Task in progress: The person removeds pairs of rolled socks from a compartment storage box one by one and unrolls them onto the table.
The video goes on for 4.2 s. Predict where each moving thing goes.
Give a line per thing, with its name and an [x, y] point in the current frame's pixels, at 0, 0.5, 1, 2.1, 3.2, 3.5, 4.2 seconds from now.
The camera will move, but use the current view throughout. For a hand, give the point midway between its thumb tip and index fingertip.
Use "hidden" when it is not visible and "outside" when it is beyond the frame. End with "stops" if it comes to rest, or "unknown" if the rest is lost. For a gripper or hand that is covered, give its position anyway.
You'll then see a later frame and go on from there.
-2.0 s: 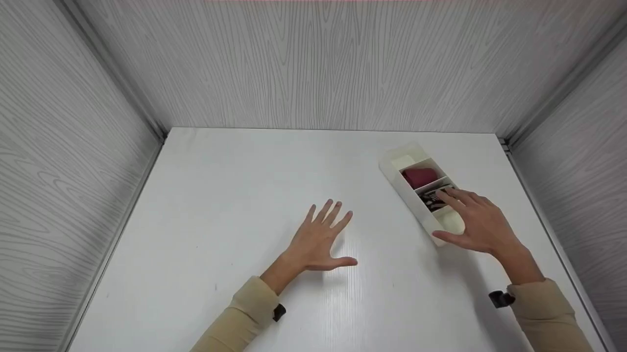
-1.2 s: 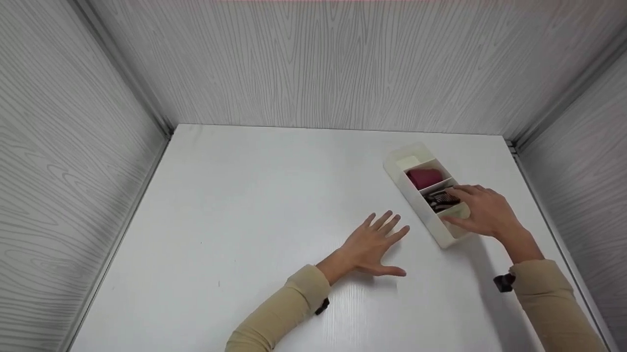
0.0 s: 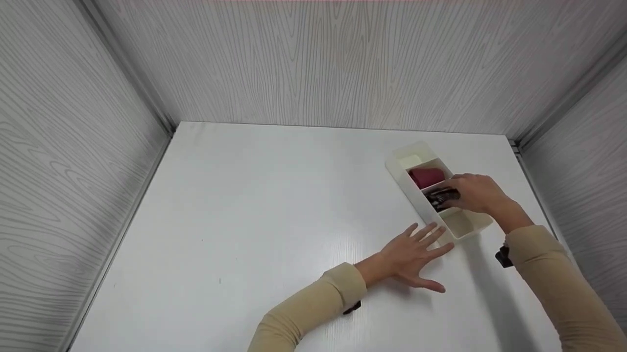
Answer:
black and white striped sock: [443, 198] [440, 198] [439, 199] [446, 193] [392, 207] [368, 215] [343, 225]
right hand: [437, 191] [435, 192] [432, 193] [445, 187] [389, 201] [366, 207] [341, 218]

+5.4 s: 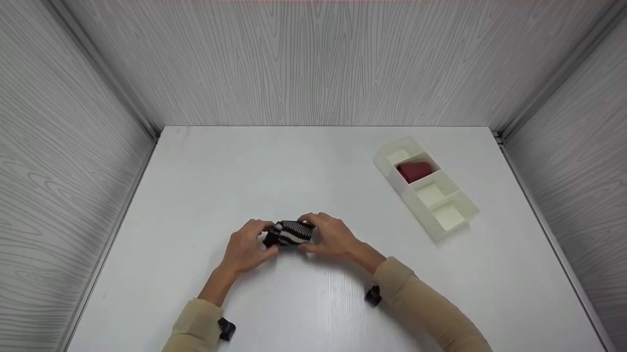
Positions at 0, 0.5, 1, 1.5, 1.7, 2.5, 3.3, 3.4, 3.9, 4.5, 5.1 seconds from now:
black and white striped sock: [289, 234] [273, 236] [272, 237] [276, 236] [277, 236] [274, 234] [277, 236] [277, 236] [279, 234] [276, 244] [275, 247]
left hand: [271, 231] [261, 230] [265, 232] [266, 227] [267, 226] [264, 224] [267, 219] [269, 216] [272, 210] [264, 221] [267, 223]
right hand: [296, 229] [283, 232] [278, 231] [283, 227] [281, 227] [278, 222] [283, 220] [283, 219] [282, 216] [278, 223] [279, 222]

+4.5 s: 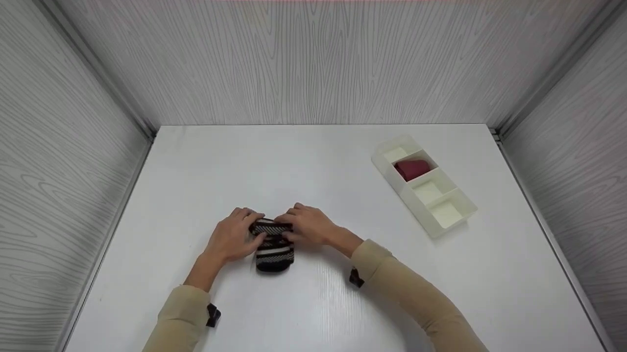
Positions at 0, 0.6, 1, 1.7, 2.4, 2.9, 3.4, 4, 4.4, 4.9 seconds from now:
left hand: [261, 220] [265, 223] [267, 216] [264, 212] [259, 218] [264, 210] [263, 206] [258, 211] [261, 210] [263, 202]
right hand: [276, 223] [277, 221] [282, 217] [282, 216] [276, 217] [279, 215] [279, 211] [278, 209] stops

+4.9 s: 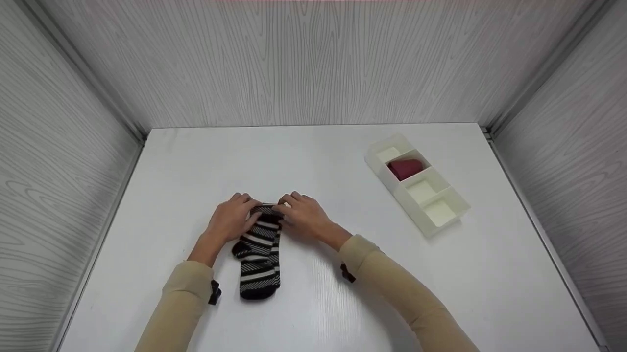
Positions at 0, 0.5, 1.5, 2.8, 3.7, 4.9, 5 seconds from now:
black and white striped sock: [259, 249] [259, 249] [262, 243] [261, 240] [250, 237] [244, 235] [244, 235]
black and white striped sock: hidden hidden [275, 245] [277, 241] [265, 236] [254, 229] [254, 229]
left hand: [256, 204] [257, 206] [256, 232] [256, 233] [244, 232] [251, 277] [251, 279]
right hand: [273, 208] [274, 205] [273, 195] [273, 190] [264, 195] [258, 192] [258, 192]

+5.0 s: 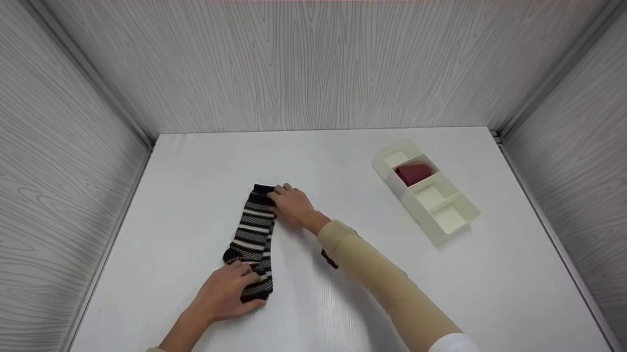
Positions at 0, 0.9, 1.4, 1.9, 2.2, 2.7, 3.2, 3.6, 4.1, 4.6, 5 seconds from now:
black and white striped sock: [251, 241] [252, 241] [259, 237] [284, 236] [294, 238] [294, 241] stops
left hand: [258, 285] [253, 287] [262, 286] [287, 283] [297, 284] [301, 288] [304, 282] [326, 260] [362, 245] [403, 239] [423, 240]
right hand: [265, 197] [265, 193] [271, 186] [293, 184] [302, 184] [305, 189] [310, 187] [333, 182] [378, 179] [404, 171] [407, 168]

